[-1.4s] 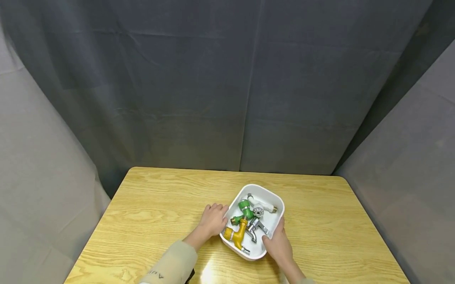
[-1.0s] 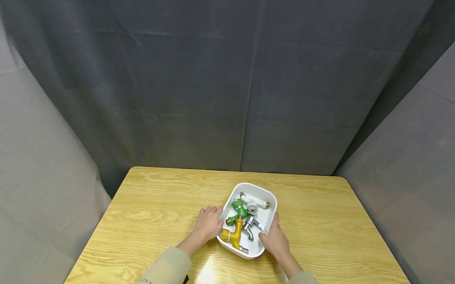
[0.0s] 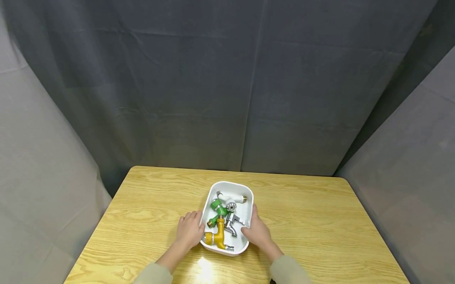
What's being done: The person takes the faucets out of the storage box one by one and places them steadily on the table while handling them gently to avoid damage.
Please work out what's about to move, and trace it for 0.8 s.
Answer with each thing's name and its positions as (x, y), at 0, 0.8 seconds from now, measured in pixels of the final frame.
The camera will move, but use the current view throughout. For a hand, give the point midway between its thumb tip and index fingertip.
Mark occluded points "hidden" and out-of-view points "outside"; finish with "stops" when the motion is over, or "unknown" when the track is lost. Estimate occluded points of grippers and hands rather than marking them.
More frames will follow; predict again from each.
white plastic storage box: (227, 218) (210, 217)
chrome faucet: (231, 221) (216, 220)
yellow faucet: (219, 237) (204, 238)
white faucet: (232, 200) (216, 199)
left hand: (210, 214) (194, 217)
right hand: (255, 214) (239, 212)

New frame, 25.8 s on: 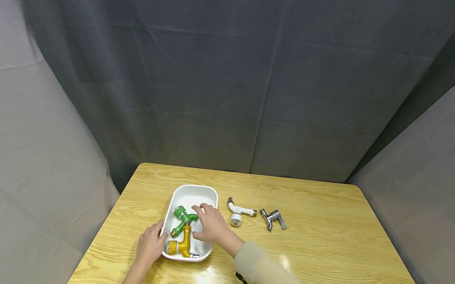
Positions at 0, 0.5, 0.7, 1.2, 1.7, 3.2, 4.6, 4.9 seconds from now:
yellow faucet: (183, 246) (183, 246) (183, 246) (181, 245) (181, 245) (187, 237) (214, 212) (224, 214)
right hand: (201, 217) (195, 227) (194, 229) (191, 235) (189, 235) (196, 223) (224, 202) (232, 205)

